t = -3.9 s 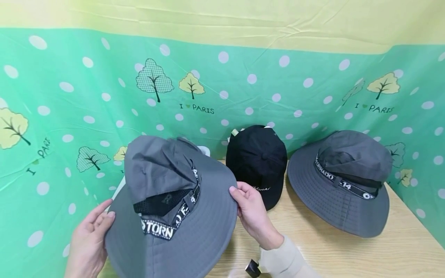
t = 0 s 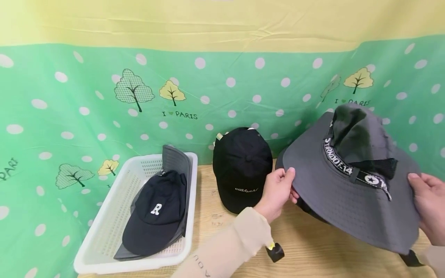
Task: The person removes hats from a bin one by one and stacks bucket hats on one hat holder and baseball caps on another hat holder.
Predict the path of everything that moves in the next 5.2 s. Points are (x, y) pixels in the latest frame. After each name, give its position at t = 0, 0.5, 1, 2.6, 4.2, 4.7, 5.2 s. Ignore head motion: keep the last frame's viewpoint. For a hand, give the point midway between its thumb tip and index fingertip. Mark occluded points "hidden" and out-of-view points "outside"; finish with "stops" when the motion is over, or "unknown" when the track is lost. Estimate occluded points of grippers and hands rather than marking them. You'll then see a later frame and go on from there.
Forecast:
gray bucket hat with lettered band: (353, 176) (345, 166) (337, 166) (329, 179) (328, 179) stops
left hand: (292, 177) (286, 169) (283, 171) (283, 194) (288, 195) (289, 206) (295, 217)

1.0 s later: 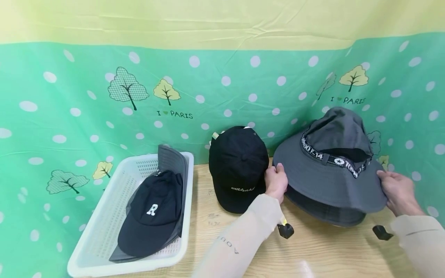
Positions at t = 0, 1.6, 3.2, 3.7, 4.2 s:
gray bucket hat with lettered band: (332, 164) (325, 177) (324, 177) stops
left hand: (280, 170) (280, 193) (284, 194) (285, 205) (291, 216)

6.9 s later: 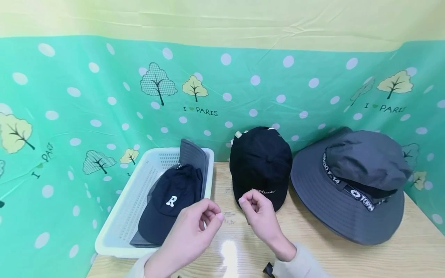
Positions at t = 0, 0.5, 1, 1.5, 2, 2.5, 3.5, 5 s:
navy baseball cap with white R: (170, 200) (170, 200) (170, 200) (170, 200) (170, 200) (174, 204) (166, 203) (187, 193)
left hand: (219, 218) (198, 198) (182, 178) (178, 175) (165, 179) (163, 183) (149, 179) (152, 172)
right hand: (238, 203) (224, 208) (210, 209) (202, 215) (200, 217) (201, 217) (200, 217) (213, 205)

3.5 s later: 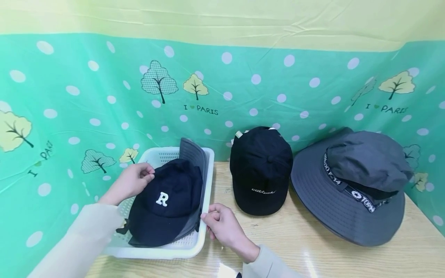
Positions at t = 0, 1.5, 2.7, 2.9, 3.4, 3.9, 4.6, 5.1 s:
navy baseball cap with white R: (165, 202) (187, 190) (227, 168) (241, 168) (269, 166) (275, 153) (268, 164) (264, 171)
left hand: (149, 177) (152, 170) (193, 188) (206, 186) (235, 186) (241, 169) (238, 179) (236, 185)
right hand: (200, 217) (213, 204) (260, 182) (274, 181) (303, 177) (303, 162) (291, 177) (287, 184)

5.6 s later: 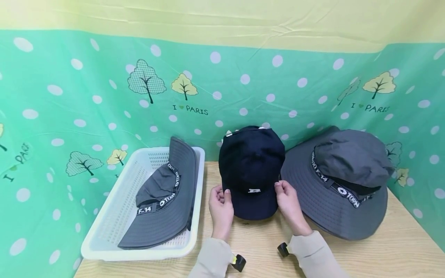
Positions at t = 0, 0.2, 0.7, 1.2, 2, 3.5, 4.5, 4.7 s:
left hand: (224, 190) (224, 191) (226, 187) (225, 178) (224, 189) (239, 168) (222, 142) (223, 143)
right hand: (275, 188) (274, 188) (279, 186) (280, 175) (276, 187) (284, 168) (276, 145) (276, 147)

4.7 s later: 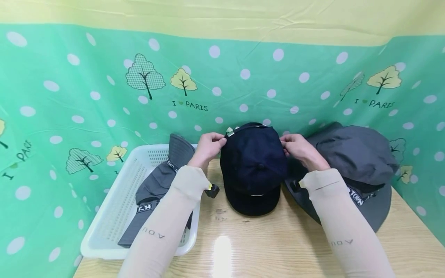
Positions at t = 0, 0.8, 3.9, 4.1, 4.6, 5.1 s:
left hand: (223, 139) (222, 137) (220, 142) (223, 136) (235, 165) (225, 191)
right hand: (278, 143) (279, 146) (274, 134) (278, 125) (277, 151) (247, 185)

